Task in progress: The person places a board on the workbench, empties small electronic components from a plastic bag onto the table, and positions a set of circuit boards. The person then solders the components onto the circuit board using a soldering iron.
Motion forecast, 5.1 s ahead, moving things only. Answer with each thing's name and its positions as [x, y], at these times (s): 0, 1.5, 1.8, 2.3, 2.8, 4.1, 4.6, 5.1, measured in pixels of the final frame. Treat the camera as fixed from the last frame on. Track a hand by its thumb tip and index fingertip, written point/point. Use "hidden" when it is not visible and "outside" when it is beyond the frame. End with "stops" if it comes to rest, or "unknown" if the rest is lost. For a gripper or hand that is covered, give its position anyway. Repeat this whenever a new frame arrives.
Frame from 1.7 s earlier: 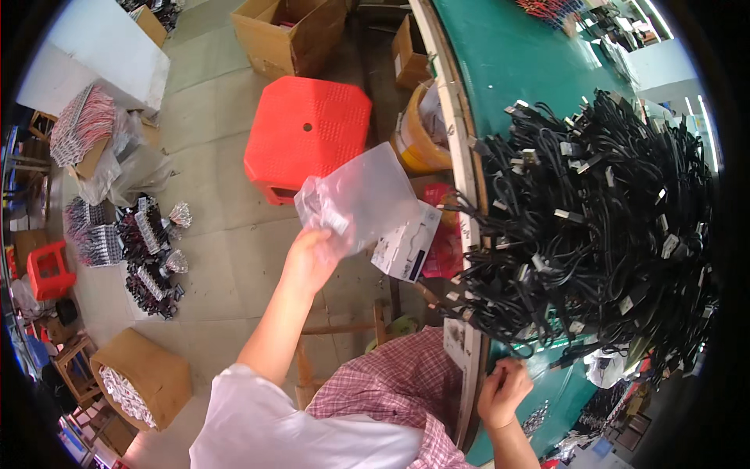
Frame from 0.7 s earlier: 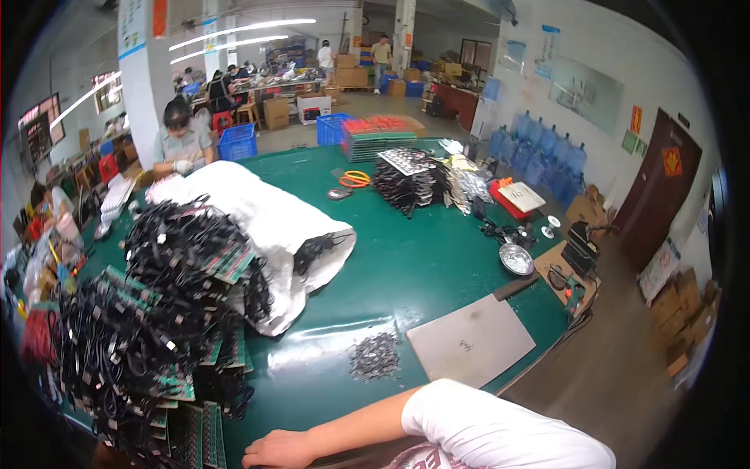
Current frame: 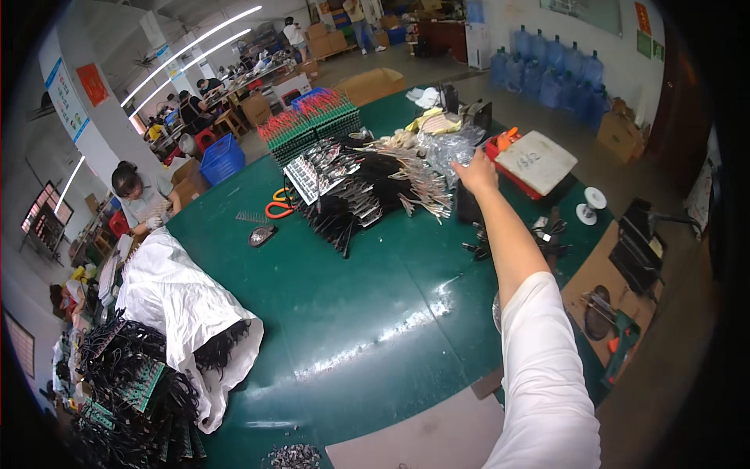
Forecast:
clear plastic bag of small components: [448, 152] [479, 151] [406, 320] hidden [179, 439] [192, 377] [207, 372] [232, 368]
left hand: [249, 421]/[251, 412] [257, 449]/[259, 441] outside outside [242, 377]/[244, 369] [267, 360]/[265, 352] [279, 343]/[279, 345] [279, 328]/[281, 329]
right hand: [460, 161]/[475, 151] [474, 105]/[489, 121] [412, 237]/[420, 233] outside [262, 362]/[263, 362] [277, 362]/[282, 358] [284, 349]/[292, 345] [296, 320]/[303, 313]

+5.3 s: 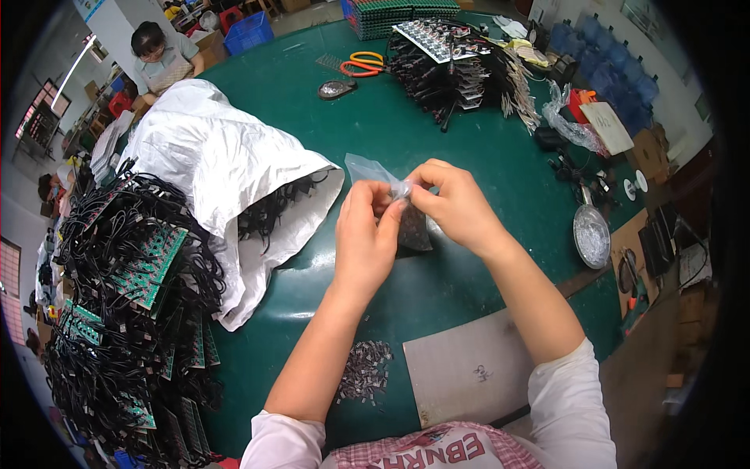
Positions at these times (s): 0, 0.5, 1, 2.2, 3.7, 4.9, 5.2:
clear plastic bag of small components: [402, 213] [409, 204] [414, 216] [406, 220] [385, 235] [360, 248] [352, 282]
left hand: [392, 198]/[387, 194] [395, 185]/[397, 187] [398, 174]/[398, 180] [399, 220]/[391, 205] [360, 245]/[362, 219] [341, 275]/[342, 239] [330, 315]/[334, 258]
right hand: [414, 190]/[415, 191] [407, 200]/[415, 204] [411, 169]/[419, 158] [419, 238]/[435, 207] [407, 224]/[408, 201] [387, 247]/[392, 221] [383, 269]/[373, 231]

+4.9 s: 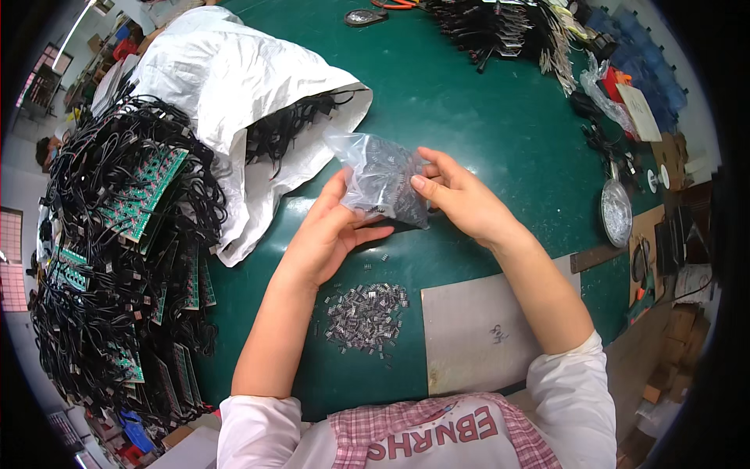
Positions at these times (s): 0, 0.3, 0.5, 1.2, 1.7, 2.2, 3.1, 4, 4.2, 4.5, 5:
clear plastic bag of small components: [383, 179] [370, 216] [364, 237] [402, 270] [394, 282] [416, 258] [414, 251] [553, 102] [552, 58] [545, 55] [552, 56]
left hand: [361, 206]/[363, 168] [349, 250]/[355, 186] [344, 273]/[344, 212] [288, 269]/[295, 242] [312, 272]/[324, 253] [315, 272]/[326, 254] [338, 281]/[327, 164] [340, 213]/[338, 192] [282, 270]/[280, 258] [268, 304]/[268, 295] [281, 306]/[276, 293]
right hand: [414, 180]/[418, 156] [416, 200]/[400, 161] [405, 219]/[399, 169] [442, 271]/[452, 192] [450, 293]/[475, 196] [477, 236]/[465, 195] [427, 246]/[367, 274] [563, 91]/[554, 92] [571, 51]/[563, 48] [564, 56]/[568, 44] [498, 122]/[497, 103]

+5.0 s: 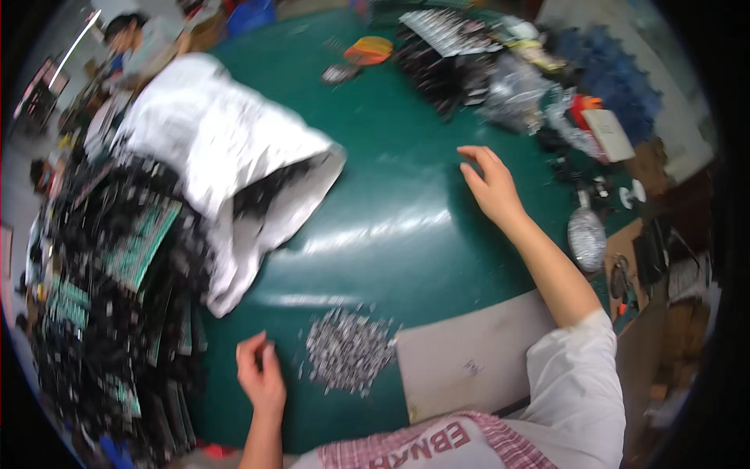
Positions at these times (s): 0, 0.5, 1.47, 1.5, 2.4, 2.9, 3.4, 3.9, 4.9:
green circuit board panel with black USB cables: hidden hidden [68, 391] [68, 391] [68, 391] [78, 368] [72, 373] hidden [574, 467]
left hand: [268, 351]/[263, 338] [351, 371]/[301, 331] unknown
right hand: [464, 170]/[462, 151] [356, 366]/[356, 313] [386, 385]/[372, 378] [381, 389]/[367, 383] [326, 414]/[310, 403] [138, 361]/[144, 355] [54, 286]/[58, 267] unknown

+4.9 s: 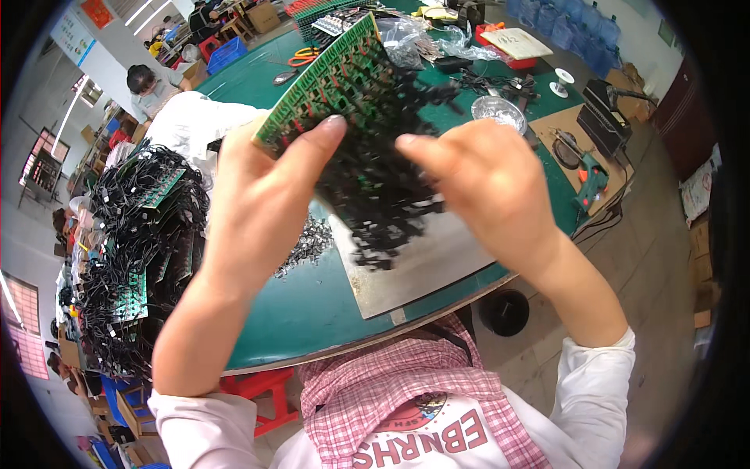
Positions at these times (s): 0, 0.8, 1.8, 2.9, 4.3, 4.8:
green circuit board panel with black USB cables: [357, 147] [406, 237] [470, 242] [436, 243] [440, 232] [440, 232]
grey cardboard mat: [416, 260] [416, 260] [445, 243] [443, 250] [445, 243] [445, 243]
green soldering gun: [588, 178] [588, 178] [588, 178] [588, 178] [635, 194] [674, 179]
left hand: [341, 124]/[360, 123] [331, 305]/[328, 287] [440, 263]/[419, 222] [409, 312]/[387, 254] [315, 297]/[319, 287] [330, 277]/[329, 278]
right hand: [441, 172]/[412, 146] [428, 310]/[427, 259] [551, 235]/[548, 219] [450, 279]/[444, 217] [625, 204]/[629, 196] [674, 235]/[672, 186]

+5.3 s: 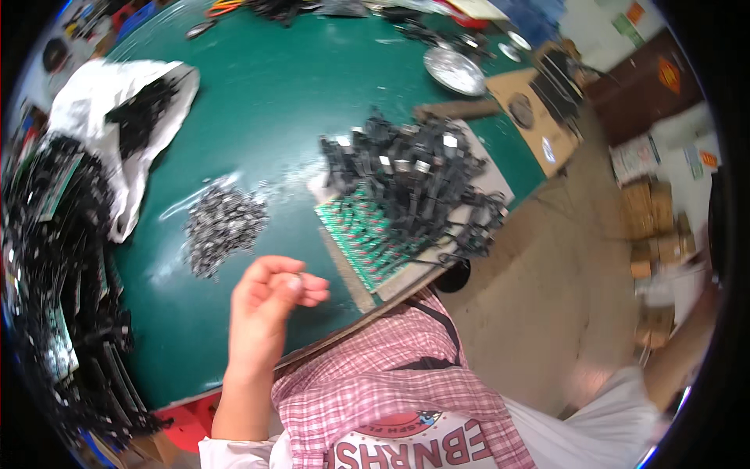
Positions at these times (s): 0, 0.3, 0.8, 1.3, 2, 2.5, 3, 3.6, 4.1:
green soldering gun: [518, 235] [414, 263] [365, 249] [362, 235] [449, 209] [457, 278] [452, 281] [454, 294] [453, 283]
single small electronic component: hidden [339, 305] [337, 302] [324, 263] [309, 217] [327, 221] stops
left hand: [297, 278]/[298, 266] [331, 307]/[334, 298] [331, 303]/[332, 293] [340, 300]/[346, 296] [308, 223]/[311, 232] [321, 223]/[325, 233] stops
right hand: [694, 251]/[694, 231] [388, 309]/[381, 279] [344, 306]/[341, 277] [353, 289]/[351, 271] [424, 261]/[426, 241] [424, 319]/[424, 315] [419, 319]/[416, 309] [420, 331]/[419, 318] [417, 319]/[416, 310]

